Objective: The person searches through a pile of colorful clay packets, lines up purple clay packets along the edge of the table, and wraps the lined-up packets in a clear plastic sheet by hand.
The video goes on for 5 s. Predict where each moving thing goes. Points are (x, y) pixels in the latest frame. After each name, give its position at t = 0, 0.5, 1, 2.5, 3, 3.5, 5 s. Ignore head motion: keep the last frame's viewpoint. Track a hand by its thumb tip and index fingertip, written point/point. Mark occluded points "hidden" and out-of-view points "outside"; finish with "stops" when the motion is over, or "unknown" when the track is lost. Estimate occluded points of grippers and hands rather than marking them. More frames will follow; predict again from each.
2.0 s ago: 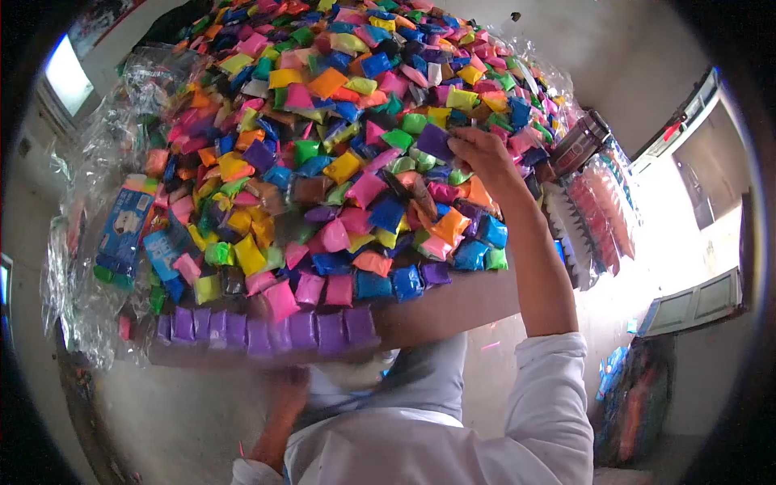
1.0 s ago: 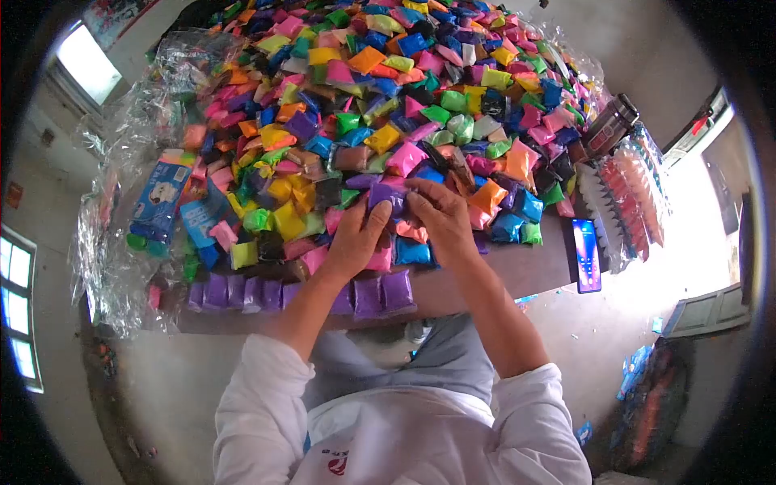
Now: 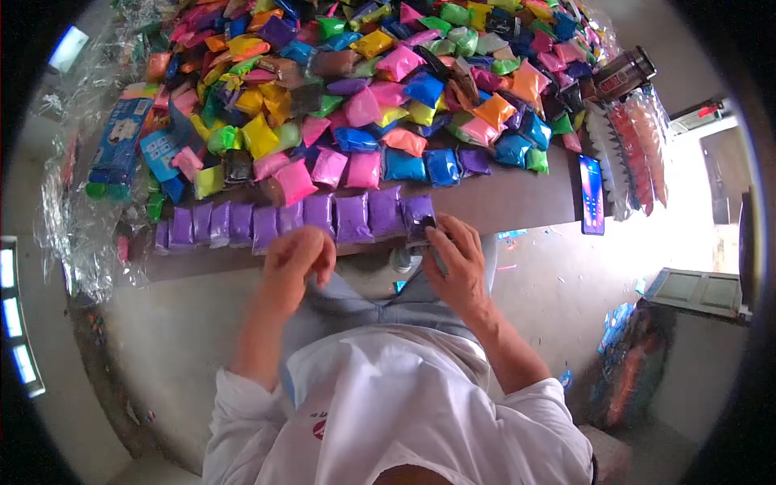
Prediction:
dark purple clay packet: (418, 216) (420, 213) (447, 208) hidden (488, 103) hidden hidden
left hand: (320, 233)/(328, 256) (351, 280)/(358, 291) (355, 286)/(359, 292) (383, 291)/(389, 302) (381, 288)/(384, 306) (376, 288)/(383, 305) (355, 285)/(372, 293)
right hand: (434, 252)/(433, 234) (425, 254)/(430, 230) (455, 238)/(456, 230) (480, 78)/(492, 51) (497, 69)/(505, 67) (382, 71)/(379, 46) (438, 7)/outside

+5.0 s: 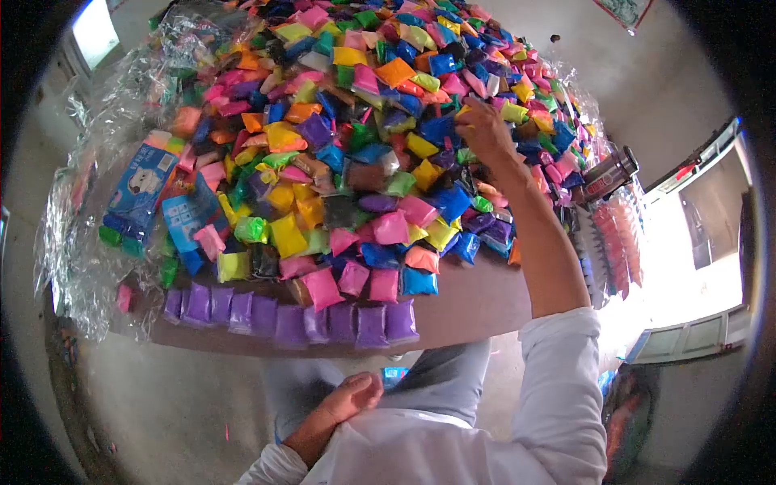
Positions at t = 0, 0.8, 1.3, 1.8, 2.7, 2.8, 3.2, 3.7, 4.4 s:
glossy purple clay packet: hidden hidden (461, 137) (492, 188) hidden hidden hidden hidden hidden
left hand: (366, 378)/(379, 385) (367, 378)/(377, 387) (371, 377)/(382, 387) (379, 377)/(388, 385) (364, 368)/(372, 376) (365, 367)/(372, 375) (362, 361)/(371, 370) stops
right hand: (461, 128)/(458, 119) (448, 161)/(450, 151) (475, 142)/(470, 141) (510, 188)/(506, 185) (429, 146)/(428, 129) (421, 146)/(421, 127) (396, 132)/(388, 95) (391, 128)/(391, 113) (484, 110)/(492, 101)

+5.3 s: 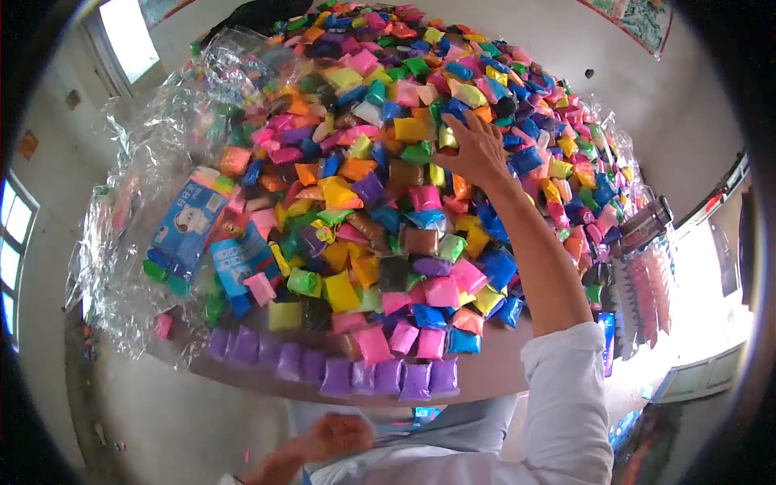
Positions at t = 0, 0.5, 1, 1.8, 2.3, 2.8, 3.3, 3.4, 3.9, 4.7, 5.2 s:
left hand: (366, 434)/(371, 435) (396, 200)/(386, 189) (390, 197)/(381, 187) (396, 190)/(382, 190) (395, 190)/(381, 192) (389, 189)/(378, 192) (390, 189)/(377, 194) (390, 189)/(378, 192) (387, 195)/(371, 192) (386, 192)/(374, 189) (385, 188)/(373, 190)
right hand: (437, 161)/(449, 117) (420, 194)/(424, 151) (469, 148)/(461, 133) (448, 123)/(445, 102) (500, 113)/(500, 96) (502, 125)/(506, 109) (441, 176)/(452, 163) (442, 181)/(454, 175) (446, 196)/(455, 189) (501, 196)/(502, 190) (440, 214)/(427, 180)

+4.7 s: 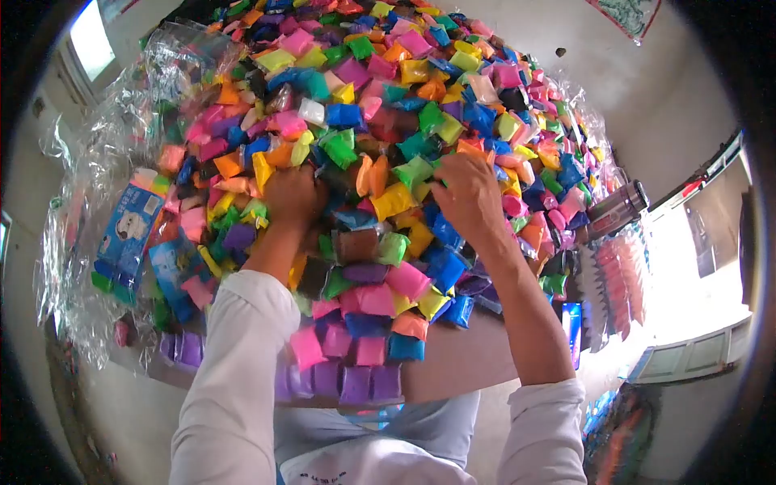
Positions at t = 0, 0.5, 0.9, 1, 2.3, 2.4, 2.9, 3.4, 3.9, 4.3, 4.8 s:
left hand: (318, 181)/(306, 178) (317, 177)/(305, 179) (323, 175)/(309, 184) (322, 174)/(309, 182) (315, 176)/(308, 185) (314, 172)/(306, 181) (317, 175)/(307, 180) (318, 175)/(309, 180) (342, 236)/(324, 233) (337, 316)/(321, 293) (319, 282)/(306, 274)
right hand: (440, 182)/(442, 174) (374, 202)/(357, 167) (422, 135)/(414, 114) (437, 124)/(431, 103) (445, 99)/(455, 78) (426, 104)/(429, 75) (371, 157)/(360, 136) (383, 159)/(378, 128) (383, 321)/(371, 263) (390, 291)/(378, 252) (399, 276)/(399, 249)

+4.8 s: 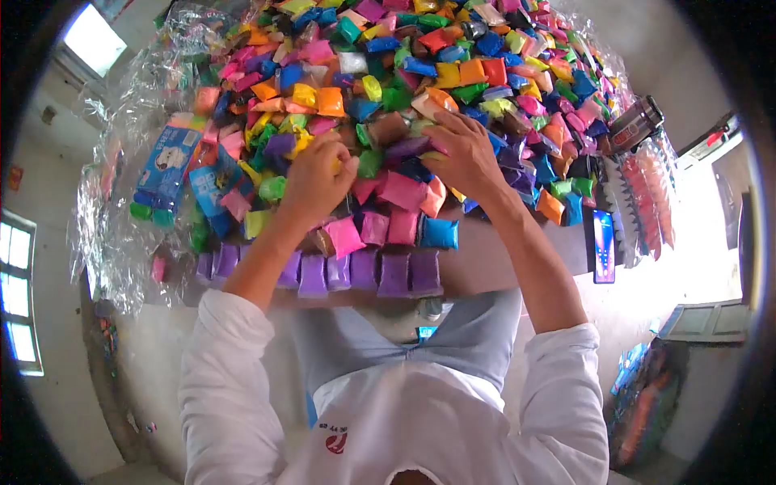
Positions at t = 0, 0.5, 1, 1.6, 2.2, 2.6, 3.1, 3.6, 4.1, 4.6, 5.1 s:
light purple clay packet: (409, 148) (440, 194) (450, 237) (458, 275) (402, 349) (412, 346) (419, 348) (425, 339) (431, 336) (438, 332) (440, 333)
left hand: (354, 161)/(342, 156) (338, 230)/(347, 230) (418, 355)/(420, 357) (423, 360)/(424, 366) (417, 345)/(428, 355) (394, 330)/(407, 355) (406, 338)/(412, 358) (408, 336)/(416, 352) (414, 332)/(418, 351) (422, 331)/(422, 348) (423, 331)/(421, 354)
right hand: (429, 158)/(427, 131) (462, 193)/(461, 190) (470, 309)/(477, 298) (461, 297)/(466, 262) (427, 347)/(425, 357) (438, 348)/(423, 339) (434, 353)/(424, 346) (436, 344)/(428, 337) (436, 345)/(434, 334) (433, 346)/(433, 340) (440, 346)/(434, 342)

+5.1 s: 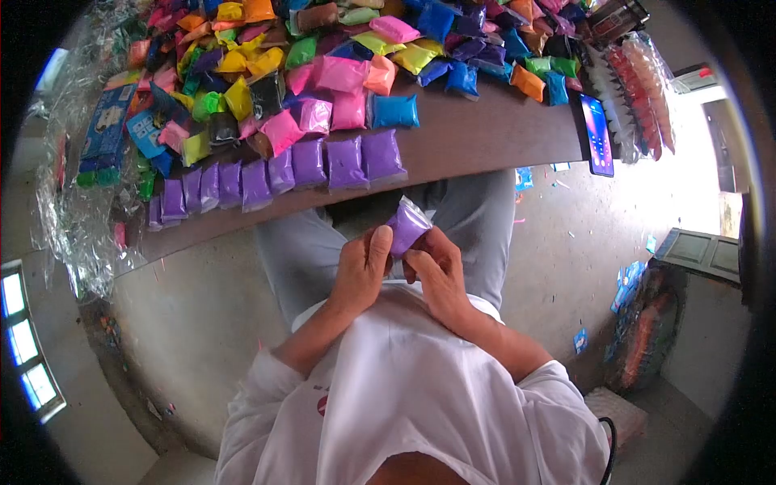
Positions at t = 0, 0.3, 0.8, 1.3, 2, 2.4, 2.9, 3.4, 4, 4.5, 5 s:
light purple clay packet: (407, 226) (410, 219) (413, 232) (406, 239) (419, 221) (410, 237) (408, 237) (414, 245) (414, 281) (411, 273) (396, 283)
left hand: (385, 226)/(390, 257) (389, 224)/(393, 256) (395, 239)/(393, 256) (405, 249)/(405, 264) (413, 256)/(406, 233) (410, 252)/(410, 249) (411, 251)/(406, 252) (414, 261)/(409, 261) (429, 296)/(417, 291) (415, 287)/(419, 296) (378, 240)/(389, 269)
right hand: (410, 244)/(403, 240) (409, 243)/(404, 234) (429, 231)/(413, 233) (431, 227)/(426, 225) (406, 238)/(425, 221) (426, 245)/(407, 227) (440, 223)/(418, 230) (428, 240)/(415, 230) (416, 260)/(428, 264) (433, 253)/(436, 268) (402, 266)/(410, 264)

